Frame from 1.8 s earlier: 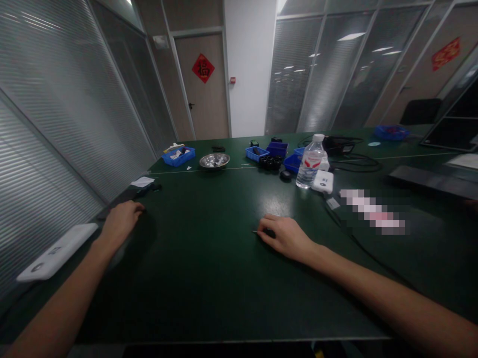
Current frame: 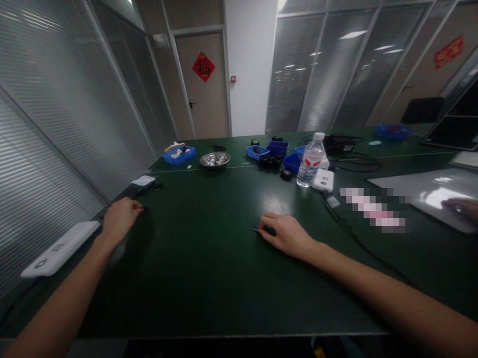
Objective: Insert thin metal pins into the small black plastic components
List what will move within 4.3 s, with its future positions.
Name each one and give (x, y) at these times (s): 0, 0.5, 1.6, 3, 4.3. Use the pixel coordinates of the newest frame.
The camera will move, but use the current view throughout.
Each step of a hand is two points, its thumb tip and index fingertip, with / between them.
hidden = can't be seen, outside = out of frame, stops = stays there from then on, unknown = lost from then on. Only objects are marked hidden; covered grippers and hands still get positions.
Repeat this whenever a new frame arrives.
thin metal pin with dark end: (256, 230) (252, 234) (248, 236) (250, 240) (248, 240)
small black plastic component: (145, 209) (243, 235) (242, 237) stops
left hand: (143, 209)/(142, 210) (237, 237)/(241, 234) (240, 240)/(246, 237) (242, 245)/(246, 239) (242, 246)/(246, 241)
right hand: (263, 233)/(262, 233) (259, 236)/(257, 236) (255, 240)/(254, 242) (257, 244)/(254, 243) (255, 244)/(253, 243)

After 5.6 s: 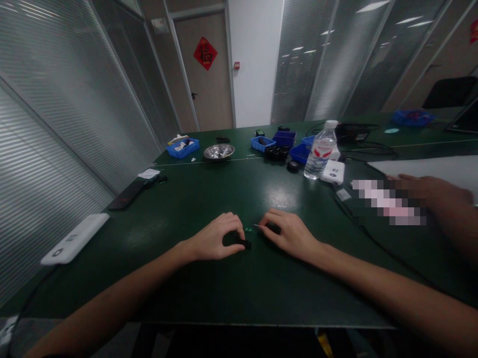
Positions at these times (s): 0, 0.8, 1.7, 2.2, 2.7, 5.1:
small black plastic component: (246, 242) (248, 234) (156, 200) hidden hidden hidden
left hand: (244, 249)/(244, 242) (246, 243)/(253, 228) (156, 203)/(155, 201) (155, 201)/(153, 201) (153, 201)/(152, 201) (152, 199)/(151, 196)

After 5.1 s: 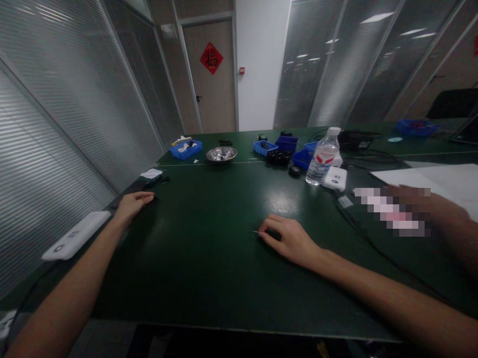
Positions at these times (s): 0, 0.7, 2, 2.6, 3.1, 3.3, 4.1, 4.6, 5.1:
small black plastic component: hidden hidden (248, 225) (249, 229) (250, 232) (252, 233) (253, 237) stops
left hand: (154, 198)/(152, 196) (154, 197)/(153, 197) (247, 221)/(250, 220) (251, 234)/(254, 230) (247, 235)/(251, 230) (247, 236)/(252, 232) (250, 242)/(254, 239) stops

